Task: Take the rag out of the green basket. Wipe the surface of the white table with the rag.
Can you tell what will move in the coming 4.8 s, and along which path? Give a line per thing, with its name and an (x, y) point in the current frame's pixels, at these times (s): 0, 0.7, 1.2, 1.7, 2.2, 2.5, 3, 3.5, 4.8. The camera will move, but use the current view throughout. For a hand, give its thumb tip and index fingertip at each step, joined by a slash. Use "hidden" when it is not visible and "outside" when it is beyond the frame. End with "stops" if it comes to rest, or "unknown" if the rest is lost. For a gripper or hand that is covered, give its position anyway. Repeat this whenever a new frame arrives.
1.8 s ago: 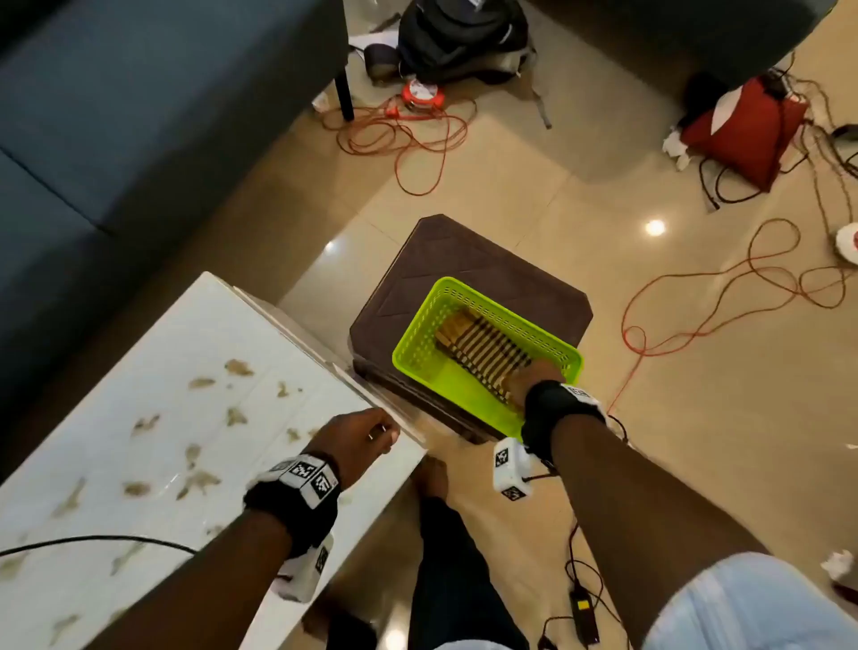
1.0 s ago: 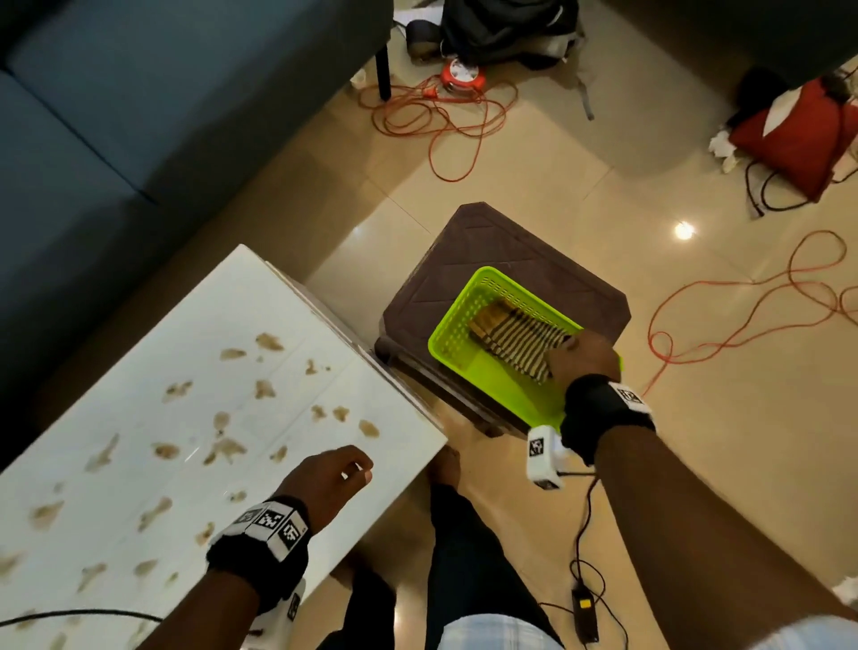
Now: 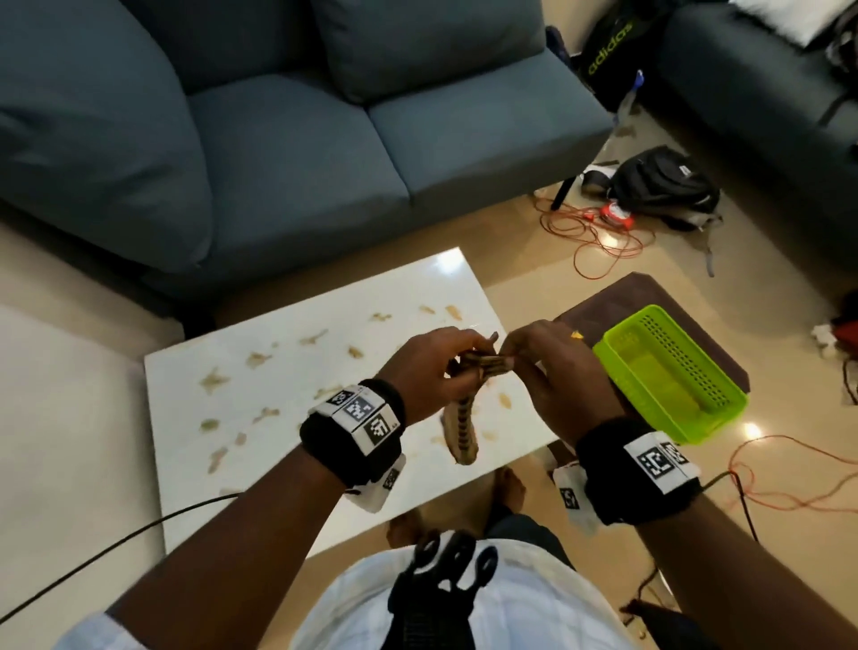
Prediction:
yellow and black checked rag: (466, 402) (512, 457) (510, 408) (508, 411) (487, 382) (498, 416) (485, 423) (457, 424) (357, 433)
left hand: (481, 373)/(490, 354) (475, 474)/(480, 472) (446, 427)/(426, 423) (395, 486)/(413, 506) (397, 486)/(426, 463) (403, 495)/(424, 466) (384, 509)/(403, 496) (376, 524)/(397, 526) (405, 521)/(426, 519)
right hand: (515, 360)/(511, 355) (553, 446)/(544, 444) (529, 387)/(520, 373) (500, 438)/(492, 407) (480, 412)/(473, 378) (495, 448)/(482, 416) (489, 462)/(470, 431) (464, 462)/(444, 435) (373, 468)/(340, 448)

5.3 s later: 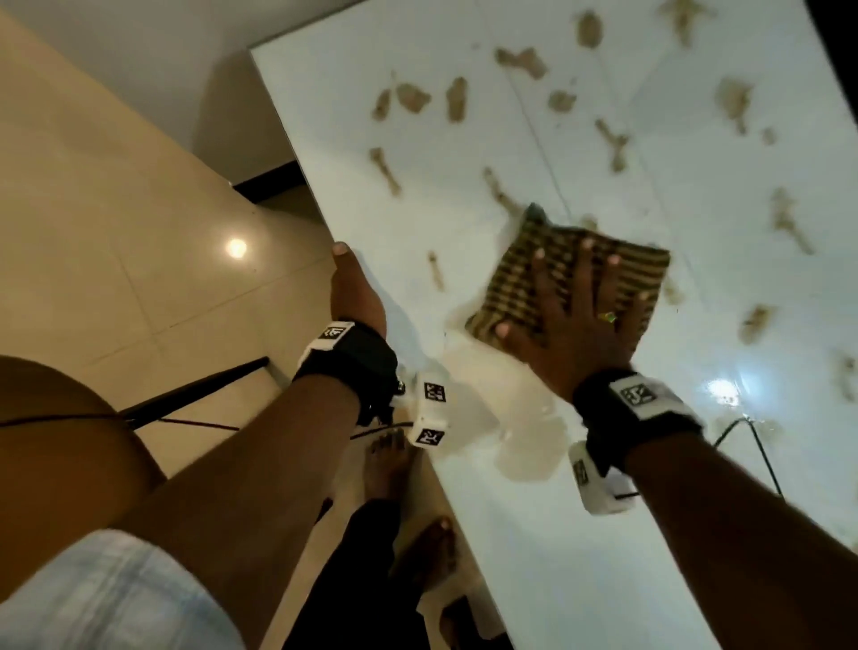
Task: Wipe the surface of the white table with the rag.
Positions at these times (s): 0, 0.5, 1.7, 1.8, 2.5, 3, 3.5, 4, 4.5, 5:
yellow and black checked rag: (570, 291) (537, 342) (443, 129) (465, 128) (424, 113) outside (354, 22) (322, 63) (330, 72) (434, 63)
left hand: (334, 245)/(342, 259) (344, 253)/(344, 265) (306, 159)/(329, 192) (303, 161)/(324, 187) (306, 174)/(323, 185) (308, 183)/(315, 196) (310, 183)/(314, 191) (317, 177)/(319, 191) (320, 172)/(358, 208) (339, 184)/(312, 182)
right hand: (499, 332)/(537, 261) (488, 385)/(503, 331) (379, 193)/(399, 114) (406, 187)/(432, 112) (369, 178)/(385, 97) (419, 22)/outside (315, 62)/outside (294, 120)/(275, 53) (288, 135)/(272, 66) (384, 117)/(386, 50)

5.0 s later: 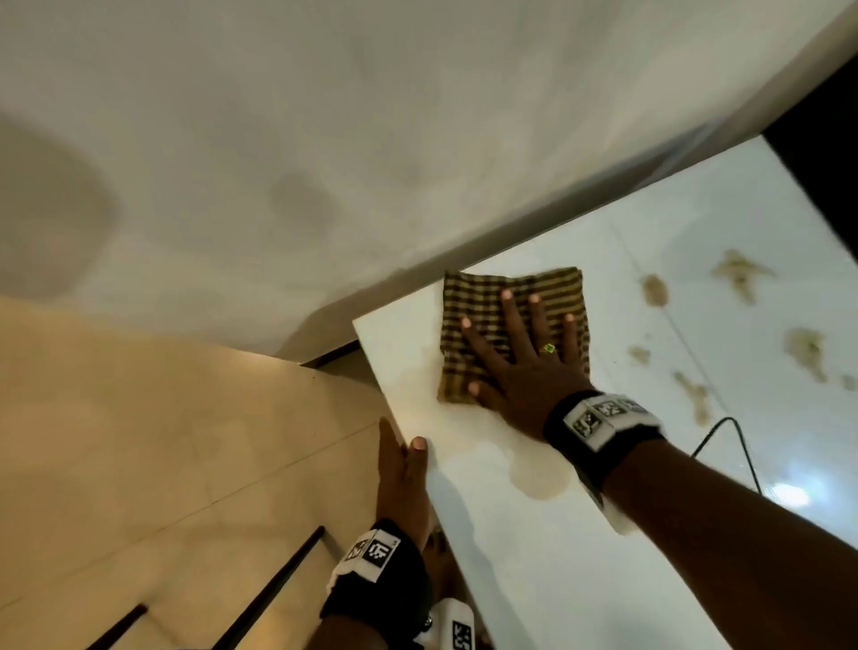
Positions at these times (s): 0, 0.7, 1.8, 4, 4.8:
yellow and black checked rag: (515, 335) (600, 280) (672, 399) outside outside
left hand: (423, 437)/(390, 417) (547, 345)/(498, 248) (569, 370)/(505, 253) (691, 492)/(729, 421) outside/(835, 579)
right hand: (468, 381)/(468, 321) (544, 307)/(558, 253) (618, 405)/(652, 371) outside outside

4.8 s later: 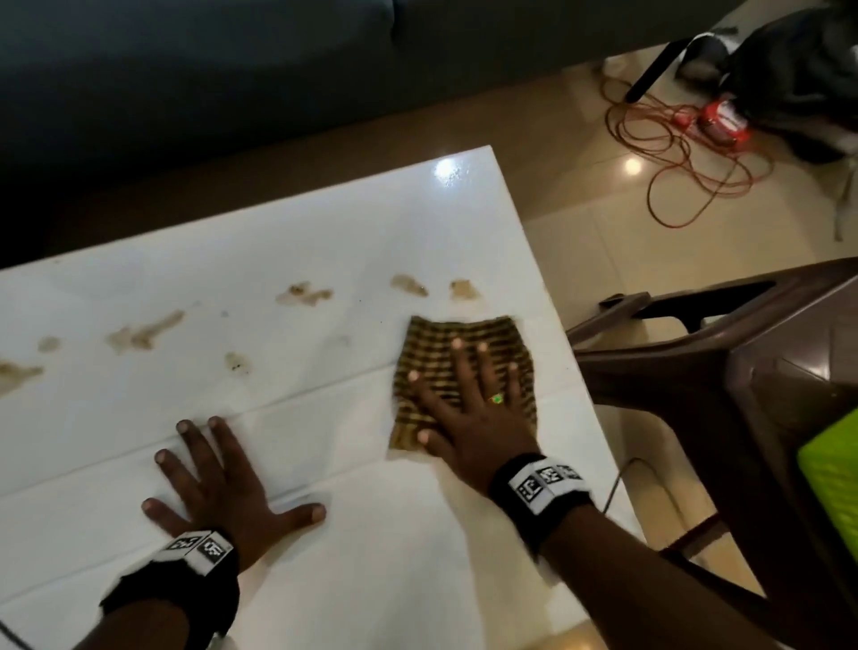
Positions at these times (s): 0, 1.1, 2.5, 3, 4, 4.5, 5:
yellow and black checked rag: (464, 385) (480, 357) (394, 271) (325, 296) (210, 350) (137, 364) (76, 383)
left hand: (336, 510)/(210, 423) (338, 500)/(208, 420) (332, 503)/(208, 419) (324, 503)/(211, 419) (40, 549)/outside (38, 595)/outside (39, 594)/outside
right hand: (425, 432)/(424, 371) (431, 408)/(441, 350) (348, 323)/(350, 265) (281, 353)/(279, 293) (171, 415)/(165, 349) (108, 439)/(98, 373) (57, 457)/(41, 394)

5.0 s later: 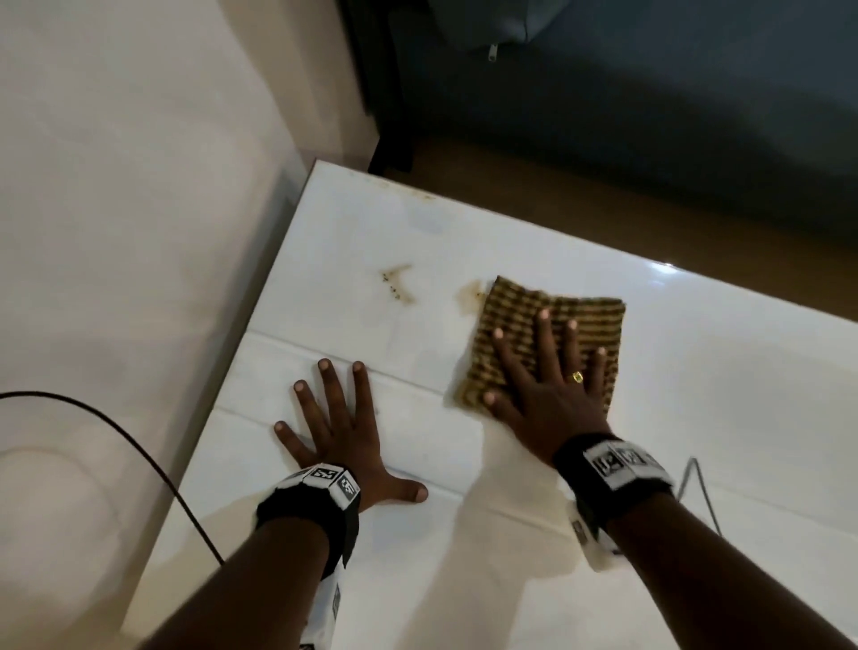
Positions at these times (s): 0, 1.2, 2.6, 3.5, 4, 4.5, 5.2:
yellow and black checked rag: (543, 351) (492, 273) (361, 213) (380, 216) (683, 298) outside (832, 400)
left hand: (438, 496)/(353, 365) (430, 494)/(352, 365) (347, 453)/(226, 373) (436, 377)/(339, 307) (555, 438)/(449, 340) (449, 450)/(387, 364) (554, 441)/(462, 334)
right hand: (490, 395)/(503, 337) (432, 302)/(448, 250) (316, 251)/(323, 199) (336, 246)/(350, 184) (631, 300)/(659, 249) outside (744, 393)/(795, 360)

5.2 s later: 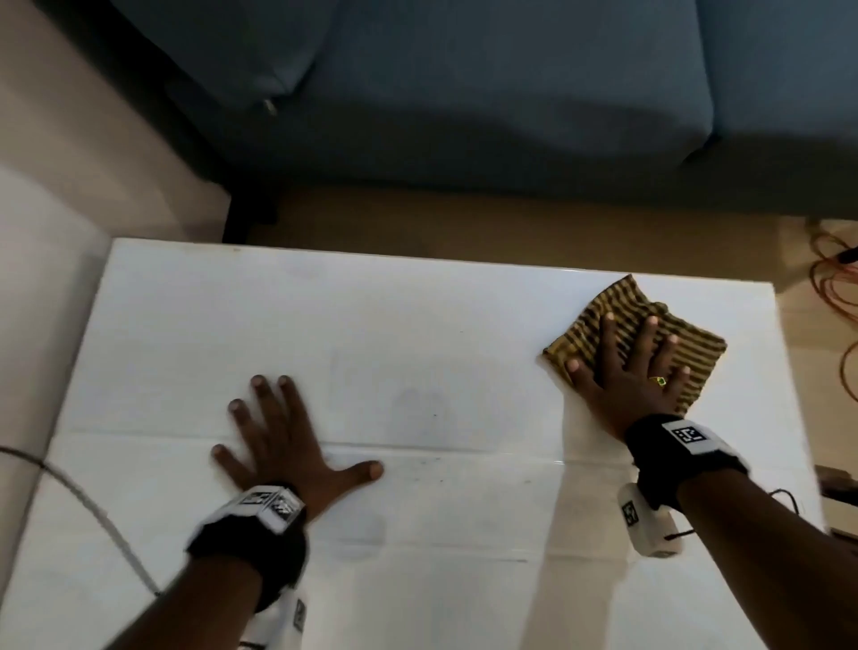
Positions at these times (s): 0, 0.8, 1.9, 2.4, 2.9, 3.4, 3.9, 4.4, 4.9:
yellow and black checked rag: (635, 348) (95, 349) (484, 436) (778, 472) (763, 526) (436, 493) (102, 480) (144, 549) (432, 580)
left hand: (390, 460)/(284, 377) (176, 597)/(31, 528) (177, 616)/(75, 532) (440, 556)/(343, 483) (449, 550)/(347, 482) outside/(9, 622) outside/(12, 631) outside/(16, 642) outside/(329, 595)
right hand: (567, 362)/(605, 320) (35, 409)/(44, 342) (437, 477)/(452, 412) (737, 503)/(756, 447) (691, 540)/(725, 486) (369, 539)/(406, 468) (29, 547)/(50, 466) (96, 637)/(92, 560) outside/(398, 572)

